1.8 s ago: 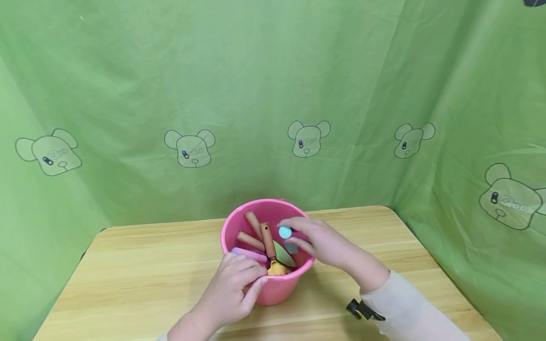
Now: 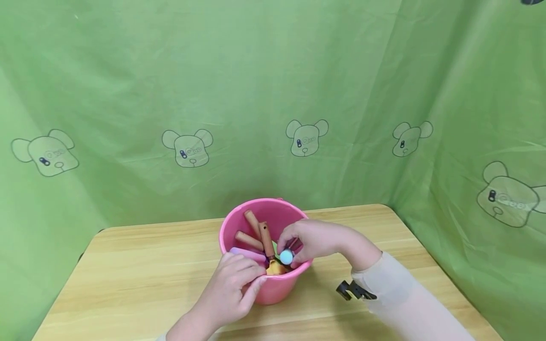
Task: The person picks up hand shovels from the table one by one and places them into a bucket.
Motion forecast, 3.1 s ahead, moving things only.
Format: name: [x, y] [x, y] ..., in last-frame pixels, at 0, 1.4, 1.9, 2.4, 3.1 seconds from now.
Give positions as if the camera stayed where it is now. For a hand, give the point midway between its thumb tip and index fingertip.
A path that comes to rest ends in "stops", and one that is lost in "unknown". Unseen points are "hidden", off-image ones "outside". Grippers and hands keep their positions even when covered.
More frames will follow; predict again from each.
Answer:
right hand: [298, 258] [297, 265] [299, 256] [301, 269] [300, 276]

